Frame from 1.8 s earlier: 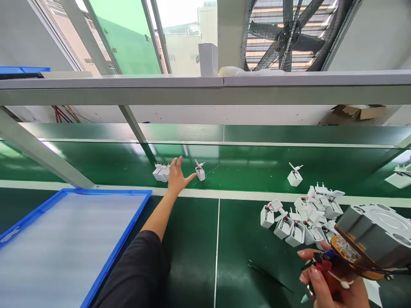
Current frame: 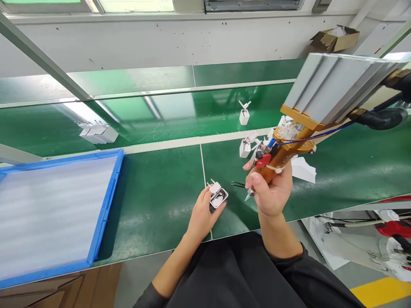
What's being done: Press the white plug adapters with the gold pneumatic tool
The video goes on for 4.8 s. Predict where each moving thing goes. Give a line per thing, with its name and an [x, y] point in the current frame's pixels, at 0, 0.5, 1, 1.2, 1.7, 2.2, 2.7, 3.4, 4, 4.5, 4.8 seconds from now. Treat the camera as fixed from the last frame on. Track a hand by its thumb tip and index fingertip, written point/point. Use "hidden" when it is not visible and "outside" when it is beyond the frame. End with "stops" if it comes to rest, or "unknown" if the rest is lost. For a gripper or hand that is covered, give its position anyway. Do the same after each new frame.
gold pneumatic tool: [299, 133] [291, 131] [284, 133] [287, 132] [295, 128] [304, 121] [316, 122] [319, 122] [319, 126] [311, 134] [308, 134]
white plug adapter: [218, 196] [224, 205] [227, 205] [226, 206] [236, 211] [234, 199] [222, 197] [224, 202] [221, 191] [219, 194] [218, 198]
left hand: [222, 203]/[218, 190] [228, 209]/[230, 196] [230, 210]/[233, 198] [230, 211]/[231, 200] [246, 210]/[241, 192] [242, 206]/[236, 197] [227, 207]/[224, 197] [229, 208]/[227, 202] [223, 193]/[226, 187] [222, 198]/[222, 190] [223, 198]/[219, 192]
right hand: [251, 175]/[262, 158] [225, 182]/[249, 167] [233, 180]/[246, 172] [227, 182]/[248, 169] [226, 181]/[246, 172] [245, 185]/[252, 168] [247, 170]/[265, 161] [254, 169]/[271, 160] [256, 169]/[274, 159] [257, 171]/[276, 162] [257, 171]/[273, 167]

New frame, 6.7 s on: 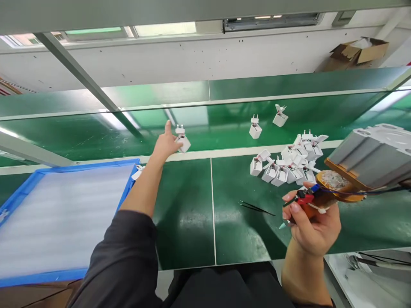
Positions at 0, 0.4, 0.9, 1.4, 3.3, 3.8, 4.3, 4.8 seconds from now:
gold pneumatic tool: [344, 181] [342, 178] [334, 175] [299, 166] [329, 164] [348, 162] [344, 165] [337, 169]
white plug adapter: [182, 142] [229, 222] [230, 221] [233, 233] [240, 226] [228, 221] [226, 214] [225, 221]
left hand: [182, 145]/[170, 124] [223, 229]/[227, 196] [232, 224]/[229, 213] [240, 235]/[237, 223] [247, 231]/[239, 220] [234, 227]/[228, 217] [229, 212]/[229, 203] [224, 218]/[231, 196]
right hand: [289, 202]/[302, 193] [290, 206]/[302, 198] [285, 210]/[295, 201] [230, 220]/[257, 199] [260, 225]/[270, 197] [263, 204]/[288, 192] [266, 203]/[290, 194] [270, 204]/[290, 193]

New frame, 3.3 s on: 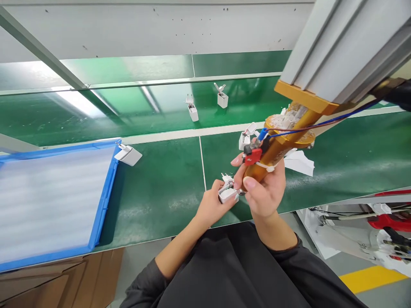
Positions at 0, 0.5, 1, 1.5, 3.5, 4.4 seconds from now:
gold pneumatic tool: [303, 111] [319, 108] [316, 116] [311, 122] [308, 151] [308, 159]
white plug adapter: [227, 192] [215, 188] [214, 183] [213, 186] [137, 154] [137, 154]
white plug adapter: [193, 111] [193, 111] [193, 111] [193, 111] [193, 111] [160, 91]
white plug adapter: [222, 98] [222, 98] [222, 98] [222, 98] hidden [233, 137]
left hand: [234, 198]/[227, 190] [223, 196]/[216, 189] [217, 184]/[217, 176] [213, 189]/[218, 168] unknown
right hand: [244, 178]/[253, 153] [247, 163]/[268, 149] [249, 163]/[271, 152] [253, 164]/[271, 151] [269, 171]/[277, 158] [271, 173]/[276, 159]

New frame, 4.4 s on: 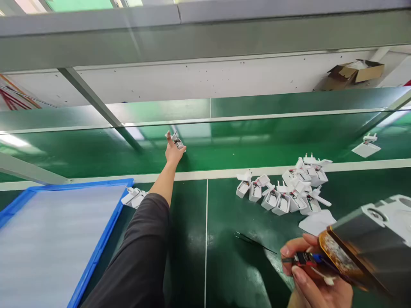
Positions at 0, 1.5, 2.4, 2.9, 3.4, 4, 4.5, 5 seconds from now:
gold pneumatic tool: [350, 257] [320, 220] [327, 227] [338, 225] [361, 229] [351, 218] [345, 215] [342, 216]
white plug adapter: [178, 143] [231, 280] [242, 286] [244, 273] [227, 283] [227, 250] [225, 255] [223, 257]
left hand: [185, 145]/[171, 135] [237, 284]/[239, 261] [253, 288]/[250, 260] [252, 282]/[248, 256] [234, 285]/[232, 269] [235, 247]/[234, 236] [226, 257]/[231, 234] [233, 258]/[229, 243]
right hand: [294, 262]/[300, 241] [241, 258]/[258, 251] [222, 281]/[256, 265] [244, 284]/[260, 258] [256, 257]/[284, 252] [265, 253]/[287, 243] [277, 255]/[294, 244] [281, 253]/[298, 242]

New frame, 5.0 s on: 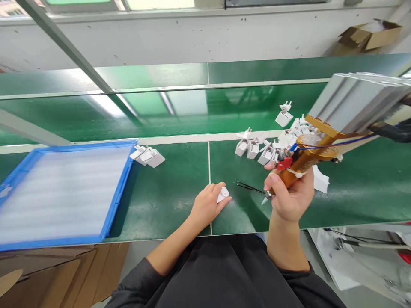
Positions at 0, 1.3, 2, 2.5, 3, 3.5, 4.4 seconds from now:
gold pneumatic tool: [324, 137] [320, 147] [325, 153] [328, 157] [324, 151] [318, 148] [299, 134]
white plug adapter: [141, 155] [130, 160] [109, 125] [113, 116] stops
white plug adapter: [154, 157] [144, 157] [115, 123] [121, 115] stops
white plug adapter: [223, 195] [153, 156] [119, 119] [130, 115] stops
white plug adapter: [284, 116] [284, 116] [284, 116] [284, 116] [226, 123] [219, 186] [232, 203]
left hand: [230, 197]/[227, 188] [124, 147]/[155, 142] [128, 116]/[120, 113] [234, 125]/[224, 103] [223, 145]/[217, 119] [221, 203]/[220, 174] [233, 210]/[235, 199]

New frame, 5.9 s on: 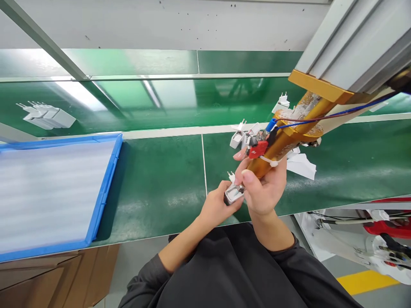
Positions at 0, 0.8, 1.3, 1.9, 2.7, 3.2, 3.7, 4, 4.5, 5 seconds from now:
gold pneumatic tool: [315, 101] [331, 111] [332, 115] [335, 116] [333, 122] [324, 126] [316, 131] [312, 133] [312, 142] [318, 143]
white plug adapter: [233, 192] [222, 185] [219, 186] [221, 194] [214, 180] [213, 183] [205, 174] [153, 142] [150, 144] [150, 144]
white plug adapter: [281, 105] [281, 105] [281, 105] [281, 105] [281, 105] [281, 105] [281, 105] [281, 105] [281, 105] [229, 159]
left hand: [238, 198]/[233, 189] [216, 194]/[222, 187] [216, 196]/[220, 191] [225, 194]/[221, 191] [213, 184]/[218, 173] [220, 185]/[218, 179] [205, 175]/[201, 165] [160, 144]/[148, 135] [214, 117]/[192, 99] [210, 183]/[217, 150]
right hand: [242, 173]/[253, 152] [265, 164]/[274, 150] [270, 167]/[277, 153] [267, 160]/[281, 156] [269, 161]/[282, 155] [271, 162]/[282, 159] [271, 162]/[280, 157] [272, 162]/[280, 157] [274, 166]/[279, 161] [275, 167]/[285, 157]

